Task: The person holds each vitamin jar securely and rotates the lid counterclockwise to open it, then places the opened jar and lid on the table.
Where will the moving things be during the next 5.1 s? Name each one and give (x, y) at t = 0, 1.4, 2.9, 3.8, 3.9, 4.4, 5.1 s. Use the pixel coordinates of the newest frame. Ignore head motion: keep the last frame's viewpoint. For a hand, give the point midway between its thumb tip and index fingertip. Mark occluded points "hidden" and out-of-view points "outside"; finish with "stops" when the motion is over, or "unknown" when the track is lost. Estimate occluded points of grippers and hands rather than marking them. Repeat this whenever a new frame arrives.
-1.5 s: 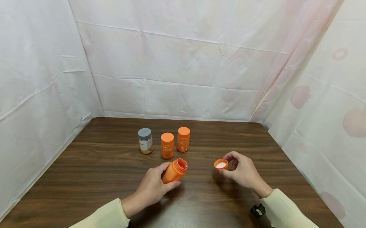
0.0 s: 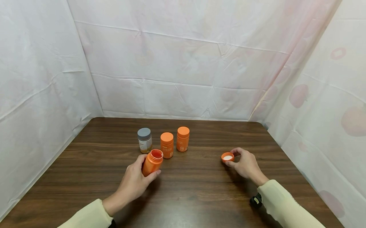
open orange vitamin jar: (153, 163) (134, 156) (121, 159) stops
left hand: (154, 165) (132, 158) (118, 160) (124, 141) (127, 139) (141, 138) (144, 134)
right hand: (229, 159) (230, 162) (224, 166) (221, 164) (220, 164) (218, 165) (217, 168)

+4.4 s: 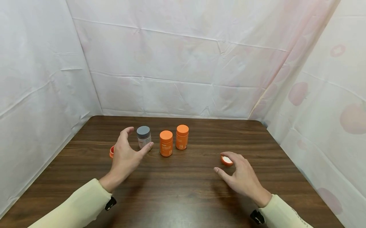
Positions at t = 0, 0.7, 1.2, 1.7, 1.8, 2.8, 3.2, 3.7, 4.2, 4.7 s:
left hand: (140, 136) (143, 132) (142, 133) (142, 135) (142, 135) (142, 136) (142, 136) (142, 135) (144, 139) (149, 145)
right hand: (217, 163) (216, 166) (215, 169) (215, 170) unknown

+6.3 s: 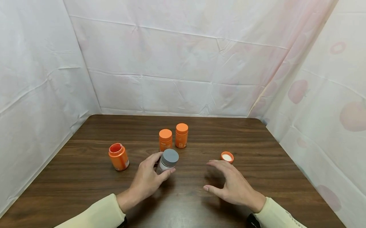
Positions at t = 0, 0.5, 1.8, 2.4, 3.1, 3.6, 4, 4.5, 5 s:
vitamin jar with gray lid: (167, 163) (171, 166) (181, 173) (186, 175) (190, 178) stops
left hand: (170, 164) (175, 168) (184, 177) (188, 180) (192, 183) stops
right hand: (205, 177) (203, 178) (202, 178) (200, 179) (197, 178) (195, 179) stops

